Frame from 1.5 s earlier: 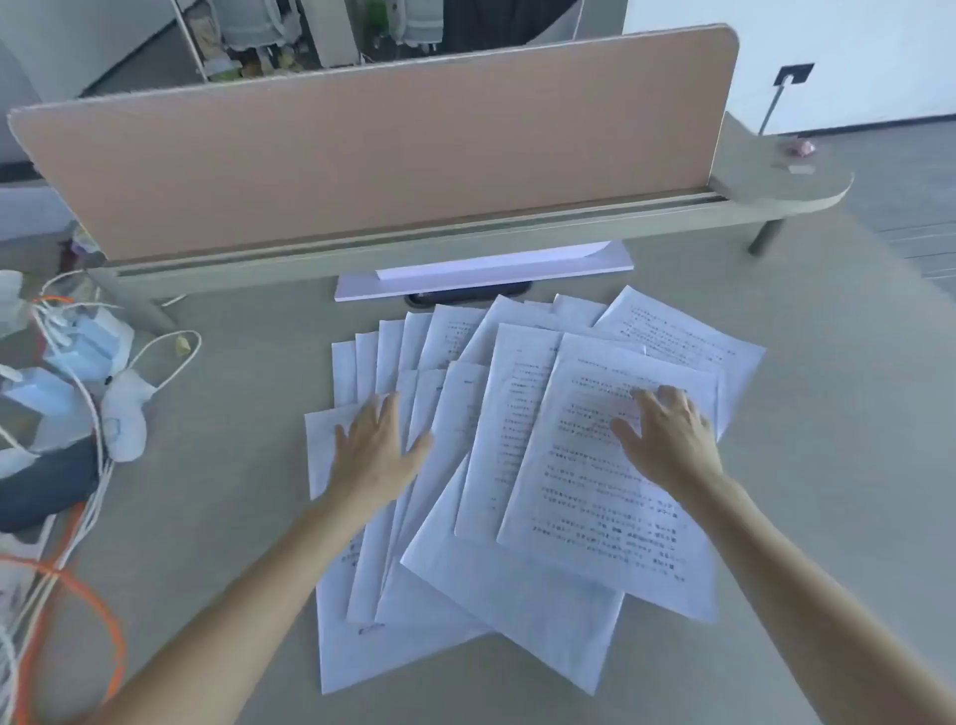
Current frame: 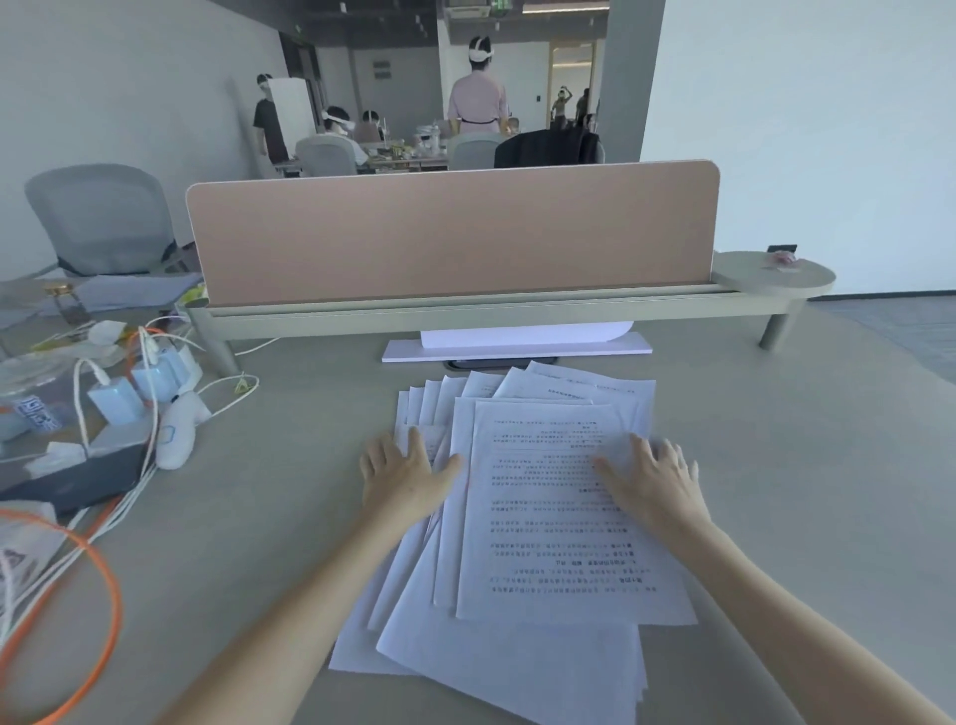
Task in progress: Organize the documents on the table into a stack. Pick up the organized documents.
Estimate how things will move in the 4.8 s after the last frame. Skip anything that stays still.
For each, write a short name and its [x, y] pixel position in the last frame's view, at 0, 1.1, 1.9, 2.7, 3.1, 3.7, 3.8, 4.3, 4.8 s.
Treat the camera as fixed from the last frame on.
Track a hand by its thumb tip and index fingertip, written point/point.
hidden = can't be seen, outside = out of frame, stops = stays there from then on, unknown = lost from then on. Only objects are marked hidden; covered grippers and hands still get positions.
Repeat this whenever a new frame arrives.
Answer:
stack of printed white documents: [523, 523] [519, 536] [527, 530] [523, 418] [535, 277] [528, 364] [529, 367] [538, 370] [533, 379]
left hand: [455, 454]/[413, 433] [443, 466]/[424, 417] [461, 464]/[416, 435] [442, 375]/[427, 341] [431, 306]/[415, 276] [466, 349]/[452, 322] [471, 356]/[461, 333] [485, 342]/[466, 318] [491, 396]/[484, 377]
right hand: [597, 457]/[629, 441] [626, 476]/[622, 481] [587, 476]/[617, 472] [604, 410]/[591, 375] [628, 335]/[620, 295] [599, 345]/[615, 303] [593, 353]/[611, 316] [613, 322]/[630, 282] [603, 366]/[596, 350]

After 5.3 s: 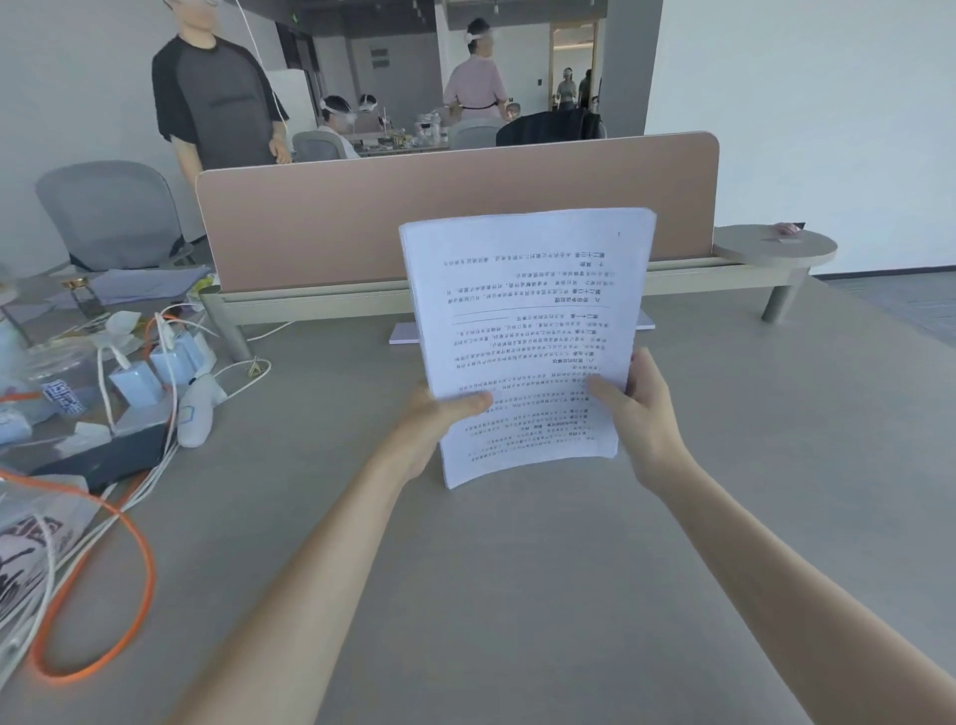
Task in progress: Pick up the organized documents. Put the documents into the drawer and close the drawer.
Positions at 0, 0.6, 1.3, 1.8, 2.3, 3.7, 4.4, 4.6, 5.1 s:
stack of printed white documents: [529, 344] [530, 341] [537, 341] [528, 340] [523, 337] outside hidden outside outside
left hand: [496, 401]/[494, 374] [503, 405]/[495, 388] [501, 405]/[494, 391] [491, 400]/[489, 393] [488, 408]/[491, 407] outside outside outside outside
right hand: [595, 384]/[598, 370] [582, 378]/[586, 361] [591, 370]/[594, 354] [590, 394]/[589, 390] [579, 406]/[575, 396] outside unknown

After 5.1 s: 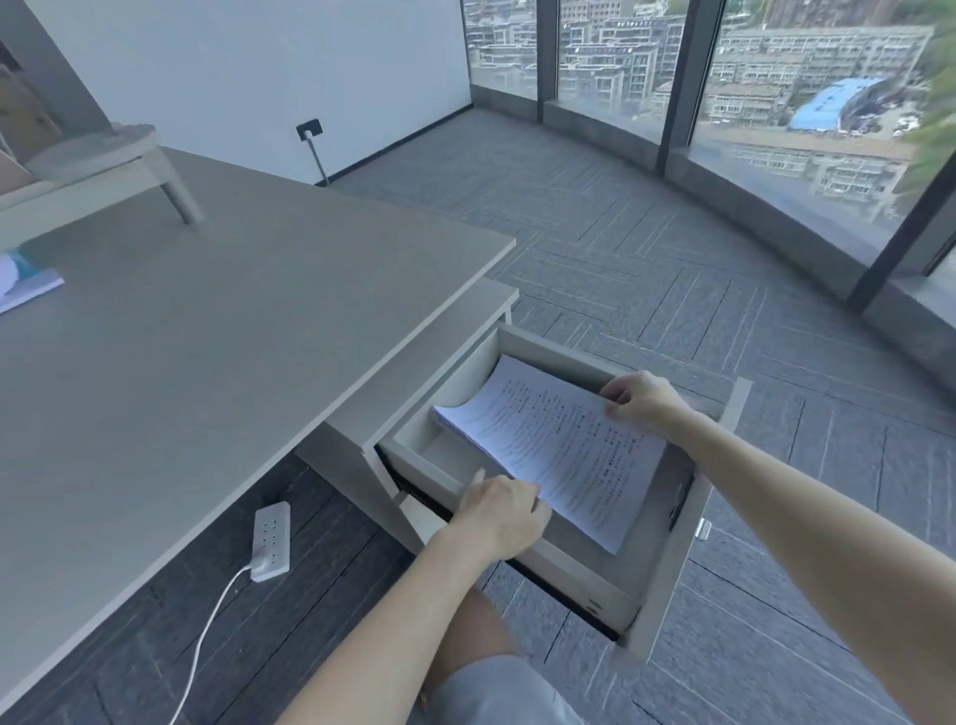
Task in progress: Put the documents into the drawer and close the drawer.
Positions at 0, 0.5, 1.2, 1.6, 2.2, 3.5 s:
stack of printed white documents: [556, 445] [549, 461] [466, 430] [466, 430] [466, 430] hidden
grey desk drawer: [560, 486] [560, 486] [575, 495] [529, 466] [477, 424] [451, 390]
left hand: [535, 493]/[526, 507] [536, 491]/[511, 495] [423, 433]/[412, 353] [366, 421]/[388, 328] [341, 409]/[390, 322] [379, 425]/[390, 324]
right hand: [609, 412]/[602, 401] [603, 429]/[613, 412] [700, 534]/[683, 497] [610, 483]/[608, 450] [491, 426]/[522, 380] [435, 394]/[471, 356]

